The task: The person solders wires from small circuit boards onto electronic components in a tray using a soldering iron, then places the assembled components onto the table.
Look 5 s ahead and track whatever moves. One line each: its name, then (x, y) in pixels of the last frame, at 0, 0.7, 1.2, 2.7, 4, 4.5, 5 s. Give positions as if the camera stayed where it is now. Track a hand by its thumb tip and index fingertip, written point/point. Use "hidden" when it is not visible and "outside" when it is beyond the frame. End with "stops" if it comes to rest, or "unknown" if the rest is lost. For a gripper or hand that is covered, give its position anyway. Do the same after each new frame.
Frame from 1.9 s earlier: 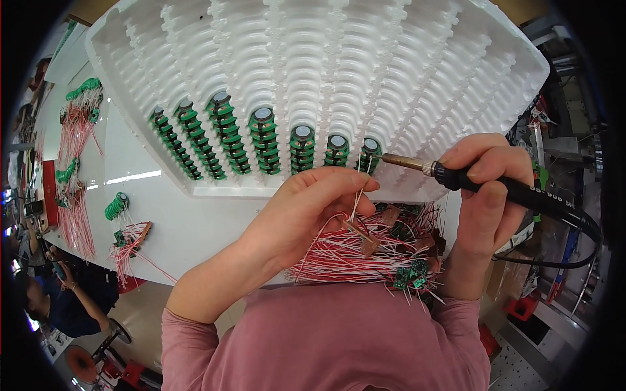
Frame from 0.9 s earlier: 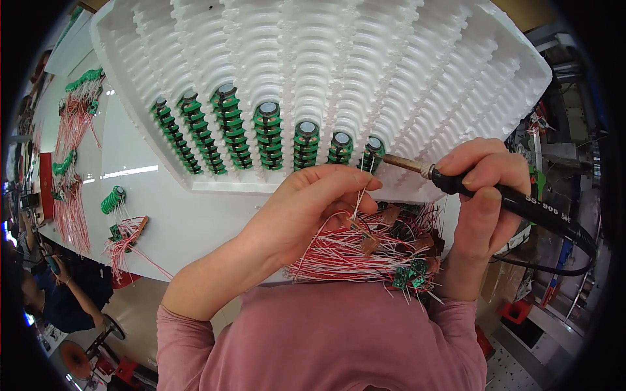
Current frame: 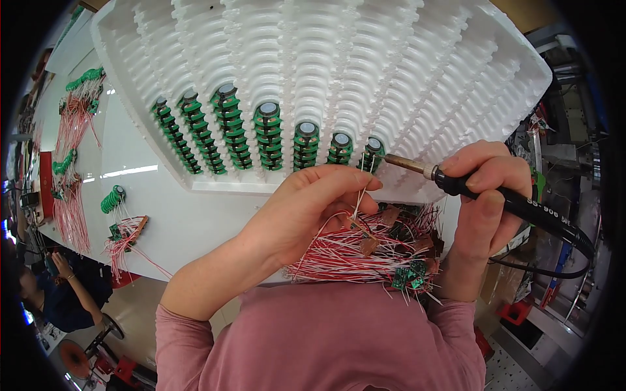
black-handled soldering iron: (458, 184) (460, 185) (456, 186) (462, 185) (495, 186) (469, 163) (453, 159)
small circuit board with red and white wires: (362, 228) (362, 228) (362, 228) hidden hidden (378, 219) (376, 217)
right hand: (487, 198)/(480, 177) (493, 200)/(482, 178) (484, 201)/(476, 179) (498, 203)/(483, 180) (538, 210)/(507, 183) (522, 177)/(487, 160) (495, 165)/(469, 152)

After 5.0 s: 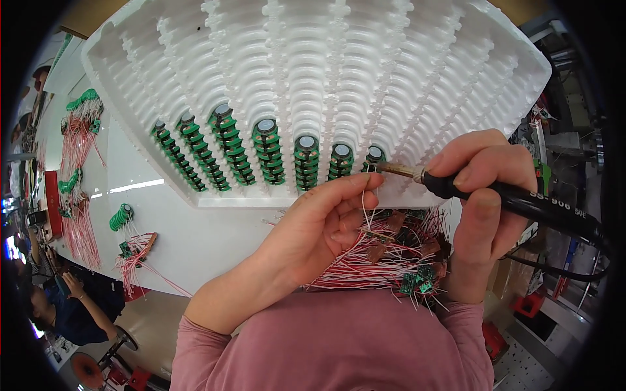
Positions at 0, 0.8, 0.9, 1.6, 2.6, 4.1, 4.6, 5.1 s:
black-handled soldering iron: (452, 185) (437, 178) (436, 177) (431, 173) (436, 162) (532, 243) (530, 220) (548, 266)
round green component with grey top: (375, 155) (375, 155) (375, 155) (375, 155) (375, 155) (383, 185) (106, 263) hidden
small circuit board with red and white wires: (378, 236) (377, 225) (376, 225) (373, 220) (374, 212) hidden (134, 291) hidden
left hand: (356, 179)/(375, 183) (355, 176)/(372, 178) (355, 176)/(372, 177) (352, 173)/(369, 175) (353, 166)/(370, 168) (392, 240)/(393, 228) (109, 285)/(111, 278) (200, 300)/(193, 291)
right hand: (495, 196)/(470, 172) (472, 184)/(456, 165) (471, 184)/(456, 164) (469, 178)/(454, 161) (463, 170)/(457, 147) (551, 243)/(543, 229) (552, 223)/(539, 214) (574, 287)/(566, 265)

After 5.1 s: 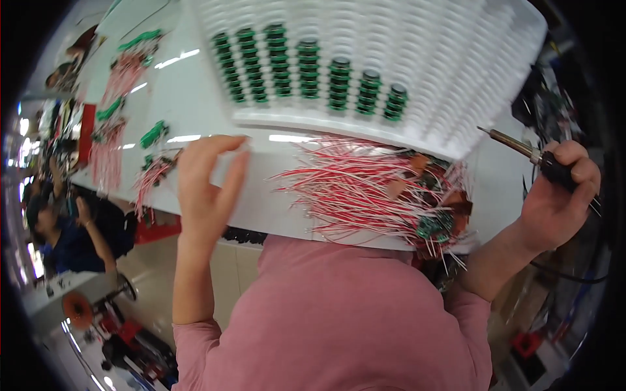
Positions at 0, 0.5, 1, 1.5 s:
black-handled soldering iron: (558, 169) (550, 256) (562, 255) (565, 259)
small circuit board with red and white wires: hidden hidden (455, 167) (540, 259)
left hand: (241, 155)/(240, 141) (413, 172)/(420, 162) (431, 158)/(437, 136) (537, 244)/(542, 222)
right hand: (588, 191)/(574, 168) (571, 306)/(564, 266) (572, 309)/(569, 268) (539, 255)/(564, 249)

